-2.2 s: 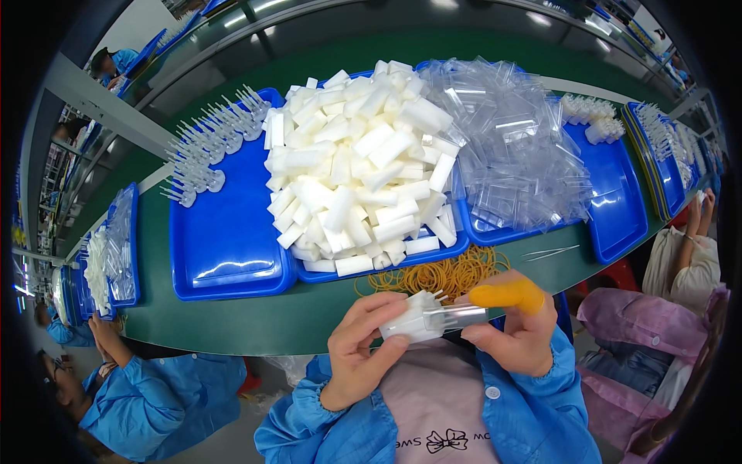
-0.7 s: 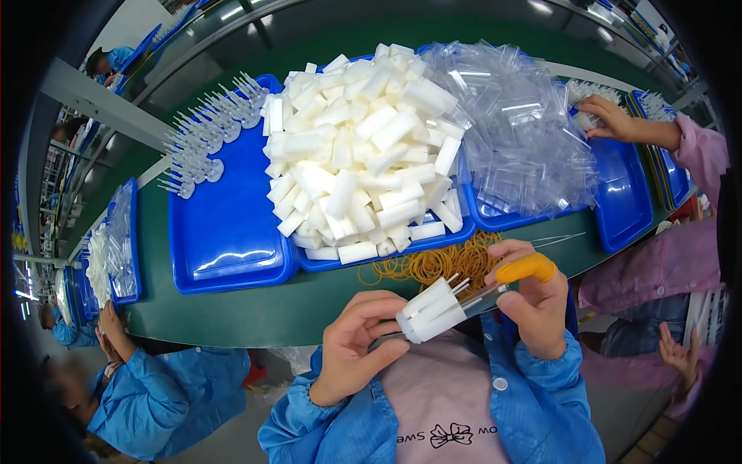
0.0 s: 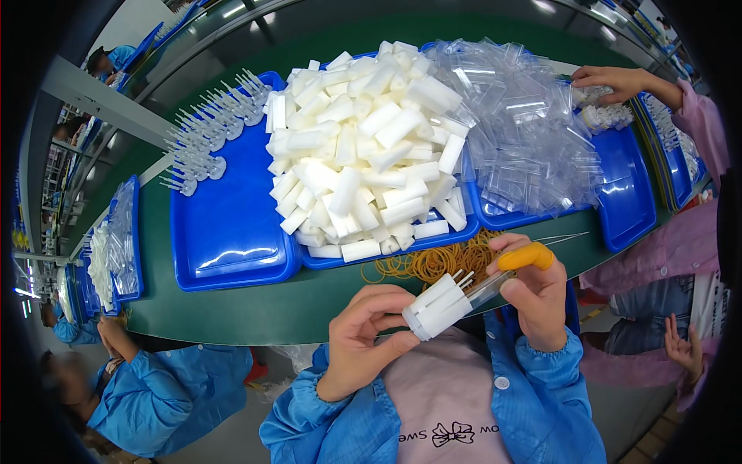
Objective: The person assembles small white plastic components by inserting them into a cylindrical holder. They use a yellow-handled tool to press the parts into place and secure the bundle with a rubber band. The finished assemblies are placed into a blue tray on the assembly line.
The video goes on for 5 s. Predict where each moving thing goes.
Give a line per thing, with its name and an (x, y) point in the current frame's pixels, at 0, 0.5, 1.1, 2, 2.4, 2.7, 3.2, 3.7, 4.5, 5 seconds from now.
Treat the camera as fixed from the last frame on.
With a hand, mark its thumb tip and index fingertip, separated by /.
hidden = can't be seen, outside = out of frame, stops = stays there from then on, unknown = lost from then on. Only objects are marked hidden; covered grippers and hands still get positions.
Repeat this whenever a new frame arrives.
white pronged holder with foam inserts: (437, 307) (436, 307) (435, 302) (439, 313) (435, 316) (419, 293) (409, 292) (426, 300) (433, 300) (439, 307)
clear plastic sleeve: (485, 290) (480, 299) (480, 295) (459, 318) (445, 323) (427, 307) hidden hidden hidden hidden
clear plastic sleeve: hidden hidden hidden hidden hidden hidden (500, 154) (486, 269) (488, 271) (484, 281)
left hand: (418, 340)/(410, 298) (422, 345)/(403, 301) (418, 336)/(405, 294) (423, 348)/(407, 309) (421, 349)/(404, 308) (400, 324)/(384, 288) (391, 325)/(374, 289) (414, 335)/(393, 295) (415, 332)/(403, 287) (430, 344)/(421, 292)
right hand: (502, 287)/(502, 265) (496, 296)/(495, 278) (489, 299)/(492, 278) (474, 325)/(481, 306) (466, 324)/(475, 302) (497, 228)/(500, 200) (513, 170)/(519, 155) (515, 256)/(509, 220) (513, 282)/(521, 216) (510, 286)/(511, 227)

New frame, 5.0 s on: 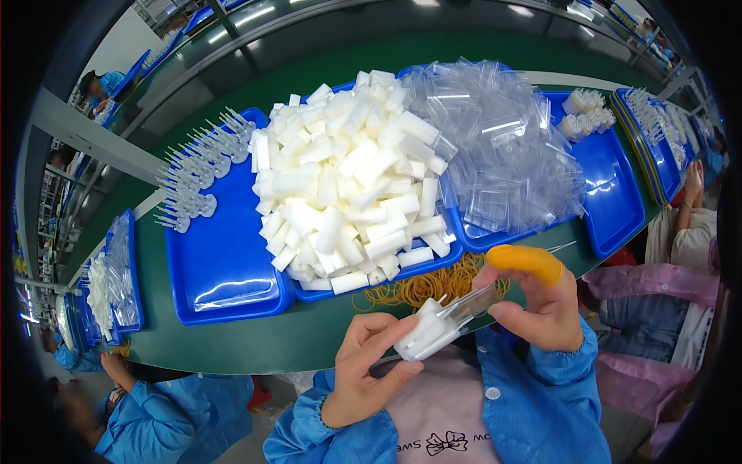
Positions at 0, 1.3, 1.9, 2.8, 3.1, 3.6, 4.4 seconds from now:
white pronged holder with foam inserts: (427, 332) (415, 320) (431, 341) (415, 322) (415, 320) (417, 319) (421, 326)
clear plastic sleeve: (466, 307) (449, 325) (439, 349) (423, 335) hidden hidden hidden
clear plastic sleeve: hidden hidden hidden hidden (454, 217) (466, 281) (474, 291)
left hand: (421, 367)/(408, 319) (409, 356)/(388, 317) (418, 374)/(400, 338) (395, 349)/(384, 315) (394, 348)/(383, 313) (400, 349)/(384, 314) (413, 361)/(390, 330)
right hand: (492, 310)/(489, 255) (484, 324)/(484, 292) (466, 350)/(467, 333) (451, 240)/(449, 213) (469, 230)/(465, 210) (485, 273)/(480, 242) (493, 287)/(496, 245)

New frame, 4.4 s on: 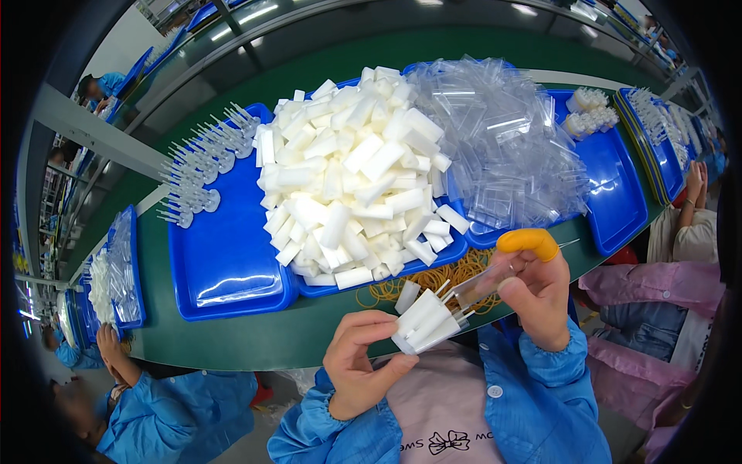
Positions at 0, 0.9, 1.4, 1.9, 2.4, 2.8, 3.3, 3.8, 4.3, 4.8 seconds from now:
white pronged holder with foam inserts: (425, 322) (441, 326) (437, 324) (422, 305) (431, 339) (420, 322) (417, 325) (421, 325) (434, 330) (438, 329)
clear plastic sleeve: (479, 287) (477, 303) (476, 311) (452, 303) (442, 352) (431, 335) hidden hidden hidden hidden
clear plastic sleeve: hidden hidden hidden hidden hidden hidden hidden (494, 277) (481, 297) (492, 288)
left hand: (417, 358)/(394, 326) (428, 364)/(431, 329) (430, 364)/(434, 328) (414, 342)/(399, 306) (416, 366)/(401, 334) (403, 352)/(387, 320) (398, 355)/(381, 321) (410, 358)/(389, 326) (425, 361)/(402, 339) (431, 363)/(412, 323)
right hand: (498, 283)/(501, 240) (493, 306)/(494, 270) (490, 318)/(492, 287) (483, 298)/(484, 274) (460, 358)/(462, 340) (469, 272)/(468, 239) (463, 203)/(466, 178) (520, 257)/(502, 249) (499, 272)/(488, 260) (521, 255)/(512, 252)

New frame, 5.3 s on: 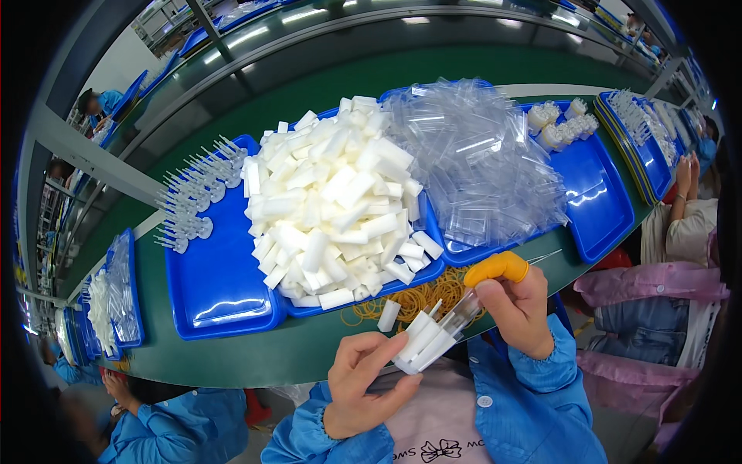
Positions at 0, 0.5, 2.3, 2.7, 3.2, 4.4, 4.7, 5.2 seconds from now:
white pronged holder with foam inserts: (423, 342) (429, 344) (442, 338) (421, 339) (425, 331) (407, 348) (404, 343) (389, 323)
clear plastic sleeve: (463, 312) (462, 315) (469, 314) (448, 322) (459, 329) (423, 353) (409, 355) hidden
left hand: (417, 379)/(400, 339) (422, 378)/(413, 336) (434, 370)/(445, 337) (419, 372)/(415, 333) (421, 373)/(437, 346) (398, 380)/(378, 347) (394, 372)/(374, 340) (374, 355)/(354, 324)
right hand: (476, 286)/(470, 279) (476, 289)/(473, 284) (483, 284)/(476, 284) (468, 317)/(460, 294) (478, 321)/(472, 301) (443, 349)/(446, 331) (434, 346)/(433, 335) (427, 220)/(431, 207)

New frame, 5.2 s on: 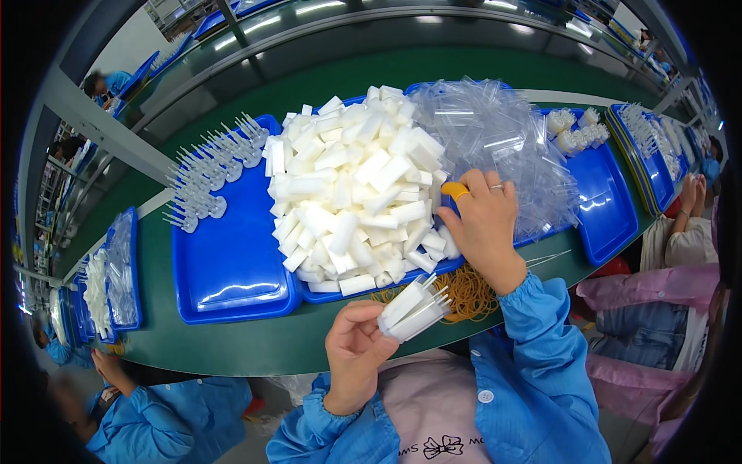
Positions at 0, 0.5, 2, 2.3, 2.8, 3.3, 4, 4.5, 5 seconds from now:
white pronged holder with foam inserts: (413, 310) (417, 314) (440, 321) (446, 322) (435, 354) (410, 377) (309, 362) (318, 357) (329, 350)
clear plastic sleeve: hidden (477, 281) (473, 296) (465, 310) hidden hidden hidden hidden hidden
left hand: (397, 342)/(378, 310) (409, 348)/(383, 319) (430, 357)/(430, 324) (446, 360)/(402, 282) (423, 358)/(447, 327) (387, 364)/(429, 343) (348, 367)/(317, 325) (402, 373)/(397, 345) (328, 355)/(333, 327)
right hand: (449, 212)/(454, 199) (499, 276)/(505, 240) (485, 298)/(483, 266) (478, 299)/(474, 273) (440, 398)/(430, 317) (406, 400)/(383, 353) (375, 331)/(378, 324) (369, 388)/(364, 377) (441, 372)/(403, 346)

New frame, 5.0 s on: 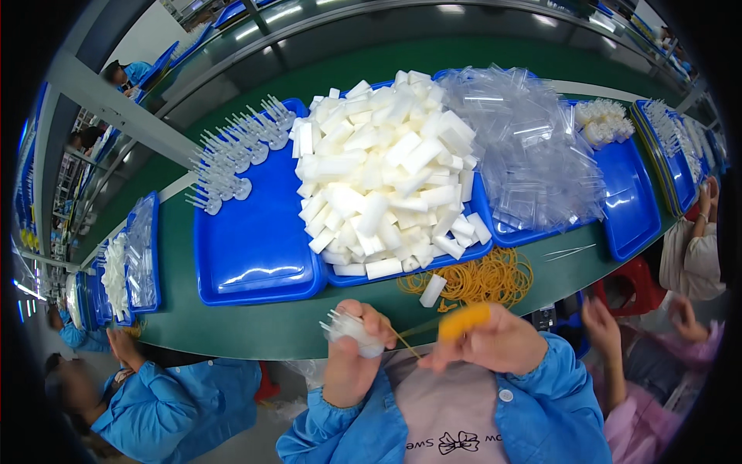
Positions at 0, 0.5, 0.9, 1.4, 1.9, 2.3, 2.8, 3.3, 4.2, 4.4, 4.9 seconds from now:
white pronged holder with foam inserts: (354, 333) (404, 331) (401, 333) (418, 330) (439, 332) (437, 334) (437, 334) (439, 329) (426, 344) (427, 344) (434, 345)
yellow rubber band: (402, 341) (402, 348) (406, 333) (420, 334) (435, 340) (433, 342) (434, 337) (438, 339) (424, 350) (424, 351) (432, 351)
metal tweezers: (570, 251) (570, 251) (568, 258) (594, 259) (517, 279) (506, 280) (510, 279) (520, 270) (506, 283) (504, 280) (491, 290)
left hand: (352, 338)/(359, 310) (431, 347)/(409, 286) (387, 332)/(418, 304) (398, 322)/(433, 292) (445, 345)/(443, 299) (446, 349)/(443, 303) (450, 354)/(441, 302) (444, 345)/(443, 298) (410, 323)/(450, 327) stops
right hand: (466, 359)/(430, 331) (460, 336)/(464, 305) (572, 262)/(578, 251) (582, 261)/(581, 255) (485, 304)/(479, 293) (476, 309)/(468, 301) (479, 303)/(469, 291) (497, 287)/(488, 279) (478, 310)/(468, 301) (483, 302)/(474, 294) (464, 320)/(460, 310)

